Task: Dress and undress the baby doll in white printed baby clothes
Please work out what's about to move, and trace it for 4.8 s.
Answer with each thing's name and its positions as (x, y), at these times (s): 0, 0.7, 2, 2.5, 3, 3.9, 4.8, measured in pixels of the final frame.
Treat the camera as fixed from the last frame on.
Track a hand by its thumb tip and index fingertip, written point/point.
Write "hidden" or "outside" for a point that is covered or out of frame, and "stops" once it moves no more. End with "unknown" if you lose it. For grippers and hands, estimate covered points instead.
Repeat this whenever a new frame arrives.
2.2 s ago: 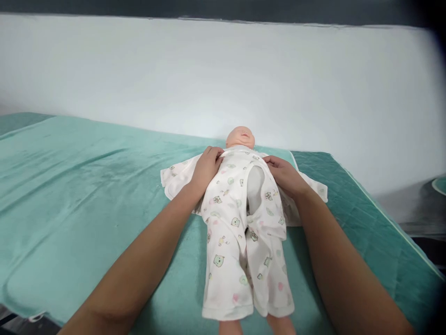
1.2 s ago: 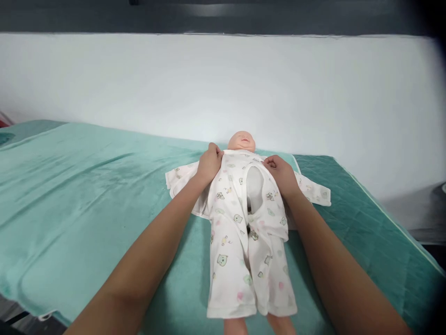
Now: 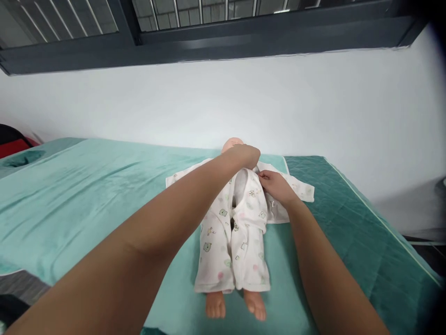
left hand: (252, 170)/(252, 166) (232, 155)/(233, 159) (214, 193)/(217, 181) (214, 192)/(217, 180) (215, 192)/(218, 186) (217, 187)/(217, 181) (218, 191)/(220, 186)
right hand: (256, 178)/(257, 183) (255, 179)/(258, 182) (252, 185)/(250, 185) (252, 185)/(249, 184) (253, 188)/(252, 181) (252, 187)/(255, 177) (252, 185)/(251, 178)

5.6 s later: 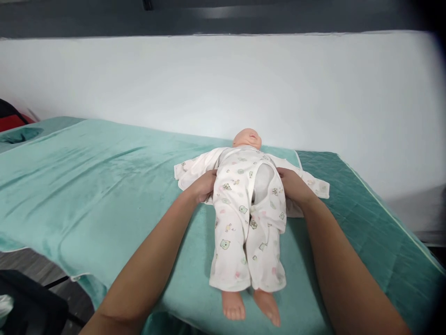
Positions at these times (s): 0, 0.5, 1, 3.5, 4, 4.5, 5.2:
white printed baby pants: (249, 218) (252, 224) (249, 227) (241, 224) (241, 220) (245, 214) (245, 216)
right hand: (271, 182)/(264, 179) (272, 180)/(266, 172) (268, 184)/(261, 176) (260, 177)/(257, 177) (265, 176)/(261, 175) unknown

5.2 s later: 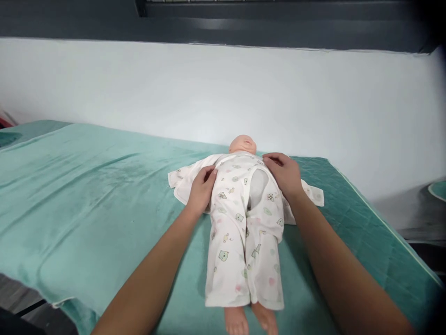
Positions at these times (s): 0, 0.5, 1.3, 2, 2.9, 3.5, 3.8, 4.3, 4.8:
white printed baby pants: (246, 226) (244, 230) (241, 226) (241, 229) (241, 231) (241, 228) (246, 235) (243, 240) (244, 244)
left hand: (215, 169)/(217, 168) (225, 174)/(223, 175) (213, 168)/(210, 173) (217, 170)/(217, 167) (222, 172)/(222, 163) (215, 191)/(216, 188) (213, 295)/(224, 279) (221, 332)/outside (194, 325)/(201, 328)
right hand: (265, 159)/(264, 159) (249, 163)/(252, 161) (241, 153)/(249, 153) (244, 156)/(245, 157) (263, 176)/(259, 168) (277, 300)/(271, 278) outside/(286, 332) outside/(258, 316) outside

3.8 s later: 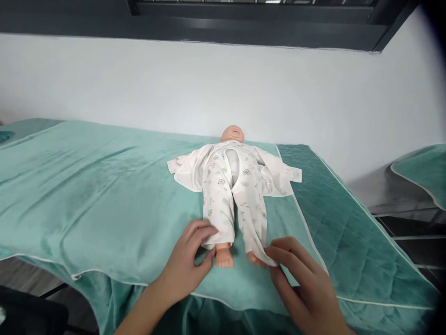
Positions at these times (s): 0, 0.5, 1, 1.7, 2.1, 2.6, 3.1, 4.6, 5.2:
white printed baby pants: (234, 199) (232, 201) (233, 205) (237, 224) stops
white printed baby shirt: (233, 162) (233, 162) (233, 162) (233, 162) (233, 162) (233, 162) (235, 167) (238, 174) (239, 176)
left hand: (211, 245)/(218, 232) (217, 259)/(223, 258) (197, 262)/(203, 261) (209, 190)/(213, 190) (218, 186)/(219, 185) (211, 191)/(213, 196) (183, 176)/(178, 177) (228, 140)/(229, 142) (235, 135)/(235, 138)
right hand: (272, 259)/(262, 253) (251, 263)/(243, 248) (240, 264)/(230, 266) (257, 197)/(252, 197) (254, 195)/(249, 191) (260, 196)/(259, 201) (286, 186)/(293, 187) (245, 139)/(248, 143) (241, 136)/(238, 137)

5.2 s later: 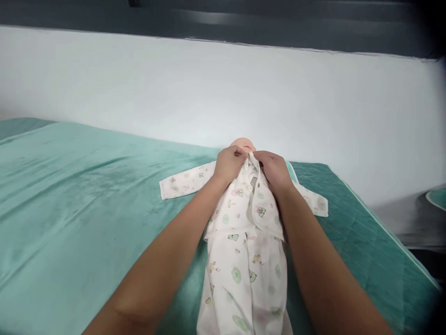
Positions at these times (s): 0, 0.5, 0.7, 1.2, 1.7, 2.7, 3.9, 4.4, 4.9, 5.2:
left hand: (247, 154)/(247, 157) (248, 154)/(245, 158) (248, 156)/(245, 156) (242, 162)/(245, 157) (245, 168)/(247, 171) (248, 170)/(249, 174) (252, 174)/(248, 180) (249, 180)/(251, 181) (256, 186)/(255, 191) (256, 188)/(254, 187)
right hand: (255, 155)/(250, 156) (249, 161)/(247, 160) (246, 162)/(247, 160) (247, 164)/(248, 162) (254, 174)/(258, 178) (257, 171)/(254, 173) (250, 181)/(249, 171) (260, 200)/(262, 197) (265, 187)/(263, 193) (260, 191)/(257, 186)

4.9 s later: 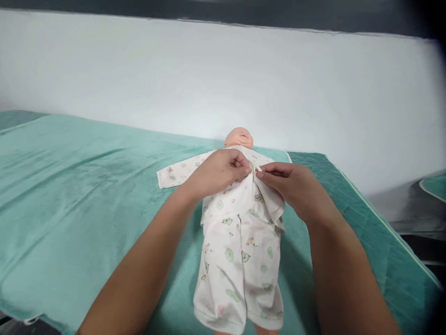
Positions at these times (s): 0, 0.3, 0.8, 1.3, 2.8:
left hand: (249, 171)/(249, 176) (250, 174)/(248, 173) (254, 175)/(246, 172) (242, 182)/(246, 172) (240, 185)/(245, 177)
right hand: (259, 173)/(257, 180) (254, 177)/(252, 173) (248, 182)/(245, 183) (245, 185)/(248, 182) (249, 177)/(247, 179)

